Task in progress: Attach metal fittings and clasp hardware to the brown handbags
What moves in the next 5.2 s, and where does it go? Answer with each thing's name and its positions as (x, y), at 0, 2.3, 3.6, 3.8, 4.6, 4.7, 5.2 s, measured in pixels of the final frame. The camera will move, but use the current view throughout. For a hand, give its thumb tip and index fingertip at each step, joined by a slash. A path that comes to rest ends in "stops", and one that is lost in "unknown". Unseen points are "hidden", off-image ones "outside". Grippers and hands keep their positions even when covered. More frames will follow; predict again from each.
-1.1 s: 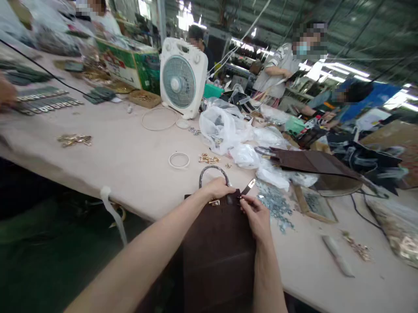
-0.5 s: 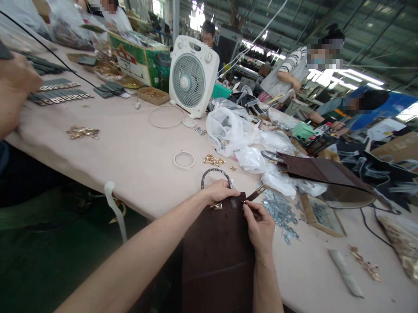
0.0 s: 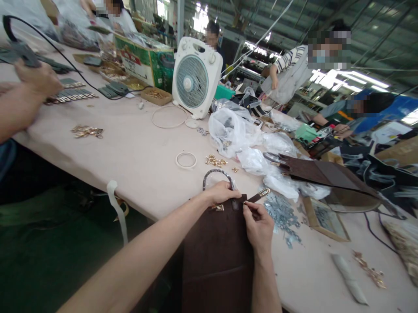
brown handbag panel with beige backing and handle: (218, 252) (244, 281) (237, 256) (238, 254) (235, 253) (235, 254) (235, 259)
left hand: (241, 197)/(239, 198) (221, 189)/(236, 206) (228, 214)/(227, 198) (228, 213)/(228, 197) (228, 214)/(228, 198) (228, 214)/(228, 198) (233, 222)/(229, 201)
right hand: (245, 206)/(245, 203) (287, 240)/(281, 214) (284, 218)/(286, 207) (311, 222)/(307, 216) (278, 225)/(276, 219) (277, 226)/(275, 220) (281, 225)/(279, 226)

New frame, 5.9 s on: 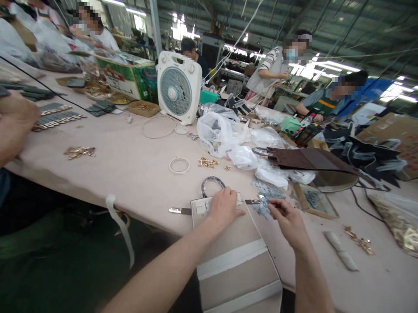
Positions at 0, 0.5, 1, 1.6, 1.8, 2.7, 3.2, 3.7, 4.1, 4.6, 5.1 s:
brown handbag panel with beige backing and handle: (232, 252) (231, 249) (231, 249) (230, 249) (230, 249) (231, 247) (232, 249) (229, 254) (225, 253) stops
small silver backing plate: (268, 203) (241, 198) (240, 198) stops
small silver backing plate: hidden hidden hidden hidden hidden (295, 220) (282, 225) (231, 201) (221, 205) stops
left hand: (245, 214)/(236, 199) (243, 207)/(236, 201) (241, 206)/(238, 204) (243, 209)/(234, 200) (241, 208)/(234, 200) (242, 207)/(237, 199) (231, 215)/(229, 200) (224, 217)/(219, 202) (223, 216)/(218, 201) (224, 215)/(220, 200) (226, 218)/(220, 200)
right hand: (269, 206)/(268, 203) (245, 196)/(243, 197) (244, 197)/(242, 199) (240, 200)/(237, 199) (238, 200)/(236, 201) (296, 218)/(294, 220) (284, 227)/(286, 229) (233, 201)/(232, 201) (223, 204)/(223, 207) (219, 203)/(218, 205) (221, 207)/(219, 208)

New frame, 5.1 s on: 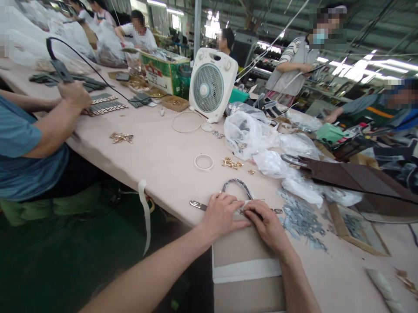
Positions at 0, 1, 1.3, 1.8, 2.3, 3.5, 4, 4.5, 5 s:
brown handbag panel with beige backing and handle: (246, 259) (246, 259) (247, 258) (255, 258) (253, 257) (248, 262) stops
small silver backing plate: hidden hidden hidden hidden (309, 240) (224, 208) (224, 211) (217, 212) (216, 213)
left hand: (251, 225)/(245, 205) (251, 224)/(246, 206) (249, 220)/(248, 204) (249, 219)/(248, 202) (240, 217)/(241, 197) (222, 219)/(223, 214) (224, 227)/(223, 207) (225, 224)/(223, 207) (223, 223)/(222, 206)
right hand: (248, 212)/(244, 213) (246, 210)/(242, 210) (265, 214)/(264, 206) (321, 245)/(320, 249) (315, 244)/(312, 243) (228, 207)/(225, 203) (228, 210)/(225, 208) (221, 211)/(219, 210) (220, 211)/(218, 209)

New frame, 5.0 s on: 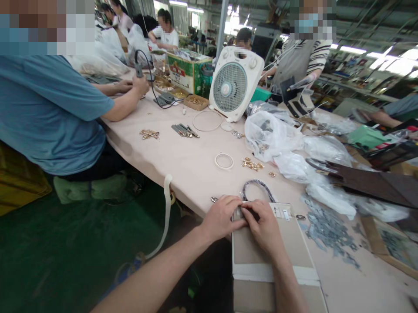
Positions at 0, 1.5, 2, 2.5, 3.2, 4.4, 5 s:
brown handbag panel with beige backing and handle: (272, 263) (273, 262) (275, 262) (270, 251) (270, 261) (268, 256) (268, 257)
gray wrapped pressing tool: hidden outside (345, 248) (336, 233) (314, 223) (301, 210) (298, 200)
left hand: (246, 222)/(246, 205) (291, 238)/(290, 218) (292, 236)/(293, 219) (290, 234)/(293, 218) (293, 235)/(290, 220) (292, 231)/(282, 205) (292, 231)/(281, 205)
right hand: (244, 210)/(241, 208) (415, 309)/outside (365, 245)/(339, 234) (365, 228)/(330, 219) (339, 217)/(324, 227) (307, 196)/(299, 208) (299, 180)/(294, 192)

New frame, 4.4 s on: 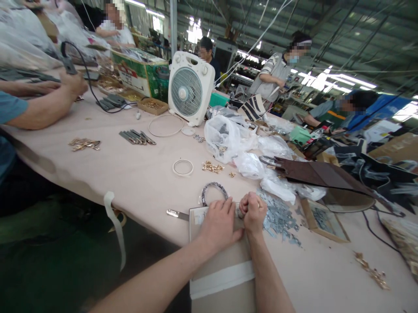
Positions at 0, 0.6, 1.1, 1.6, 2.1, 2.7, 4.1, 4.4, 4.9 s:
gray wrapped pressing tool: (248, 209) (245, 199) (248, 207) (254, 211) (265, 215) (241, 222) (228, 213) (222, 211) (227, 203)
left hand: (244, 230)/(236, 205) (245, 230)/(236, 205) (245, 231)/(236, 205) (245, 231)/(236, 205) (240, 232)/(235, 203) (222, 221)/(225, 216) (219, 219)/(220, 215) (220, 222)/(219, 211) (228, 229)/(222, 209)
right hand: (252, 193)/(247, 206) (246, 179)/(243, 191) (253, 190)/(251, 203) (263, 196)/(259, 209) (284, 204)/(277, 216) (258, 210)/(251, 222) (239, 197)/(231, 208) (229, 190)/(225, 204) (234, 180)/(230, 192)

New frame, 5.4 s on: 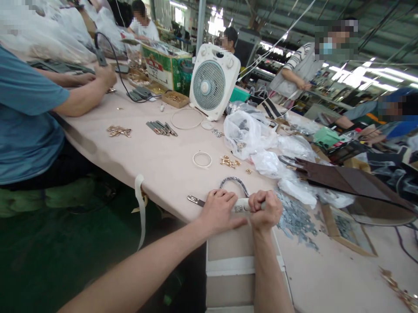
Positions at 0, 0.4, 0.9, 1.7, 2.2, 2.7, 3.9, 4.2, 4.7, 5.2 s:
gray wrapped pressing tool: (255, 205) (253, 205) (257, 212) (239, 204) (239, 200) (251, 209) (246, 201) (258, 200) (265, 206) (233, 213)
left hand: (247, 222)/(240, 202) (247, 223)/(240, 202) (246, 225)/(239, 201) (240, 220)/(239, 202) (241, 222)/(236, 204) (243, 220)/(238, 202) (249, 218)/(242, 198) (251, 218)/(241, 197) (247, 222)/(241, 192) (221, 227)/(222, 203)
right hand: (270, 193)/(262, 204) (263, 192)/(258, 205) (271, 204)/(262, 214) (245, 189)/(241, 201) (238, 182)/(235, 194) (256, 199)/(249, 210) (253, 191)/(248, 203) (270, 193)/(262, 205) (284, 197)/(274, 206) (247, 199)/(239, 211)

